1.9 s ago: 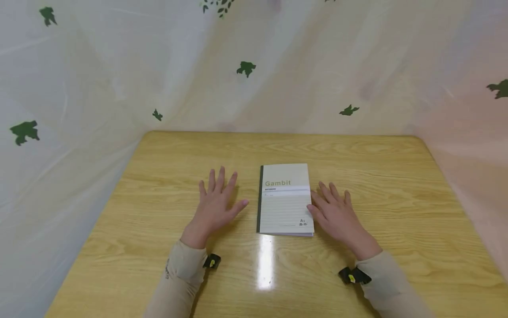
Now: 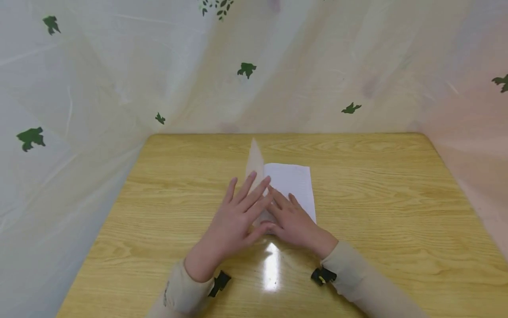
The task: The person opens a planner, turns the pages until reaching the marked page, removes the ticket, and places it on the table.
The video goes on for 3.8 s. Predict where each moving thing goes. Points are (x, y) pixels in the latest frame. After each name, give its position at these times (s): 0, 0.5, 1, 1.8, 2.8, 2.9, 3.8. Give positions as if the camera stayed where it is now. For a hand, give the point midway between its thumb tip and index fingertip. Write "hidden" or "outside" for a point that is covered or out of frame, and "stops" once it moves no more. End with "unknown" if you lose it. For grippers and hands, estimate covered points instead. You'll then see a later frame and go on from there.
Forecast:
white lined notebook: (278, 193) (269, 194) (264, 196) stops
left hand: (275, 207) (258, 214) (249, 214) unknown
right hand: (262, 210) (268, 207) (287, 199) (290, 194) (267, 191) (266, 192) (243, 212)

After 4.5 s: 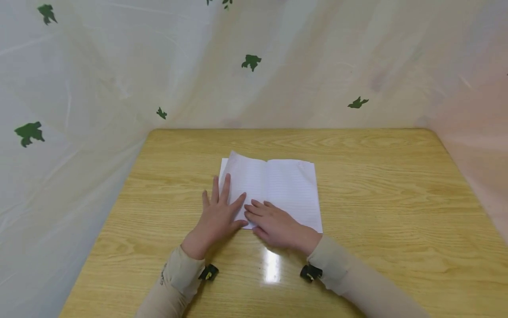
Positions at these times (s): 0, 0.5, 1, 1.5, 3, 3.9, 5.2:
right hand: (250, 222) (259, 210) (289, 172) (296, 170) (297, 163) (261, 189) (252, 207)

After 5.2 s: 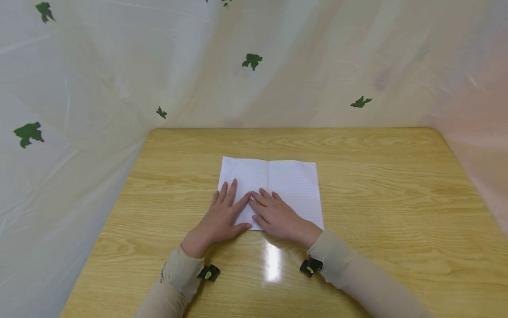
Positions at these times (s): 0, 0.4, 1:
right hand: (252, 208) (253, 210) (273, 191)

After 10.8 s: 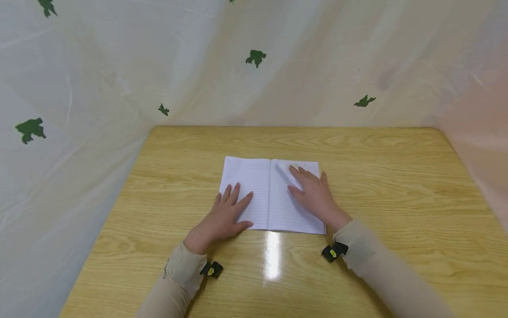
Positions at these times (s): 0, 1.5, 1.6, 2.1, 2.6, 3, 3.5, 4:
right hand: (290, 177) (268, 198) (267, 199) (260, 202) (258, 204) (256, 203) (253, 211) (255, 215)

